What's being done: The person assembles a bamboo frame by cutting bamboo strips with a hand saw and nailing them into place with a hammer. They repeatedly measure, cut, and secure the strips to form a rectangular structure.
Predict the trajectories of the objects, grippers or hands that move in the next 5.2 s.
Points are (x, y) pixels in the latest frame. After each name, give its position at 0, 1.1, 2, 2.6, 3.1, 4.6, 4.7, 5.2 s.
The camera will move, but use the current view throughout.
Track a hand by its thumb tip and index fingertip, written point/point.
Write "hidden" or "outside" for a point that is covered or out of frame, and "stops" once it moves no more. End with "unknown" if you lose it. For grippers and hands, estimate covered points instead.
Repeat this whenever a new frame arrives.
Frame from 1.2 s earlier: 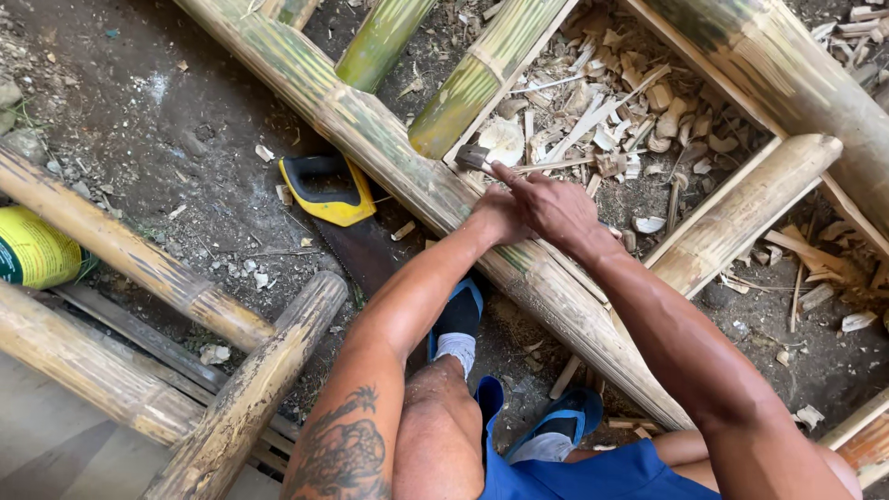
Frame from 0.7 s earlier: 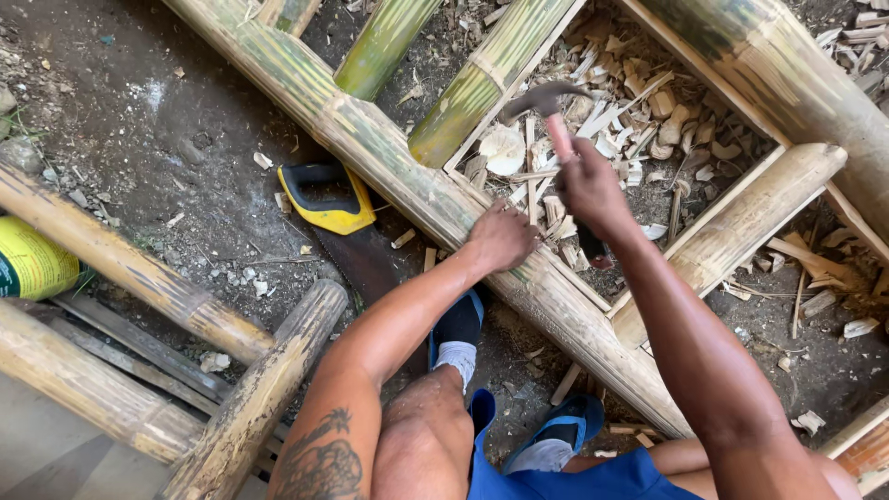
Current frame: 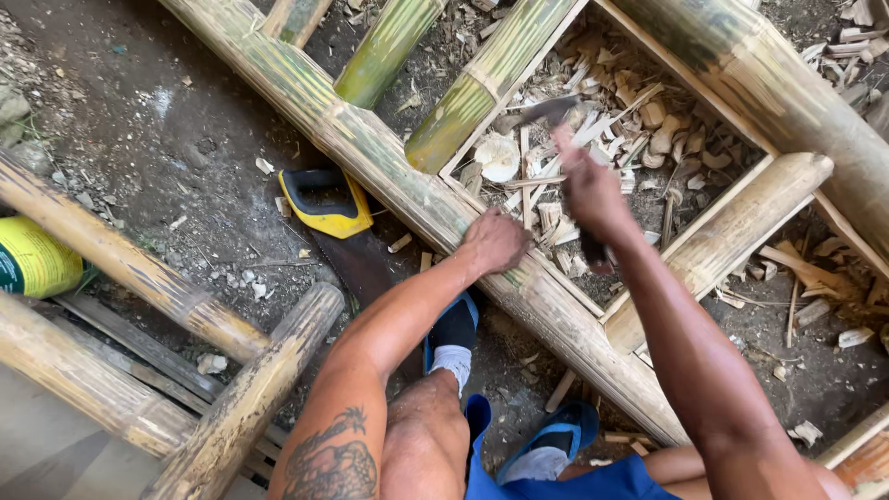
claw hammer with red and black handle: (572, 169) (580, 161) (719, 298) (697, 318) (751, 288) (731, 233) (716, 216) (612, 279)
left hand: (521, 244)/(523, 234) (525, 244)/(518, 238) (546, 351)/(572, 267) (547, 348)/(572, 266) (548, 346)/(572, 266) (563, 359)/(592, 289) stops
right hand: (571, 168)/(572, 156) (573, 159)/(581, 135) (706, 295)/(699, 276) (709, 303)/(688, 295) (737, 281)/(719, 283) (717, 223)/(704, 224) (693, 219)/(686, 218) (615, 260)/(614, 274)

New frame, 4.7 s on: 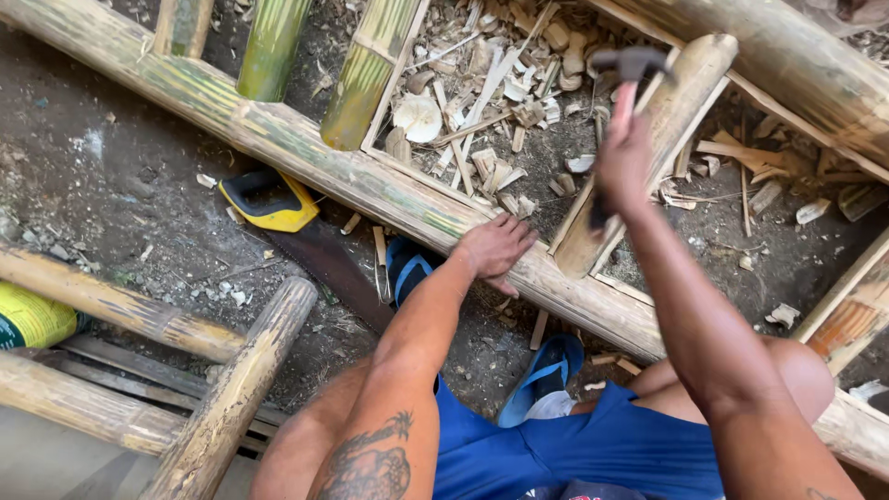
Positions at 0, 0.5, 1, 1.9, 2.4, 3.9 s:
claw hammer with red and black handle: (620, 128) (532, 213) (548, 183) (567, 144) (587, 131) hidden
left hand: (517, 299)/(535, 229) (514, 296)/(532, 227) (514, 298)/(528, 229) (511, 302)/(531, 229) (565, 245)/(551, 213) outside
right hand: (603, 137)/(600, 138) (537, 195)/(541, 208) (538, 183)/(536, 183) (549, 153)/(558, 140) (597, 203)/(601, 191) outside

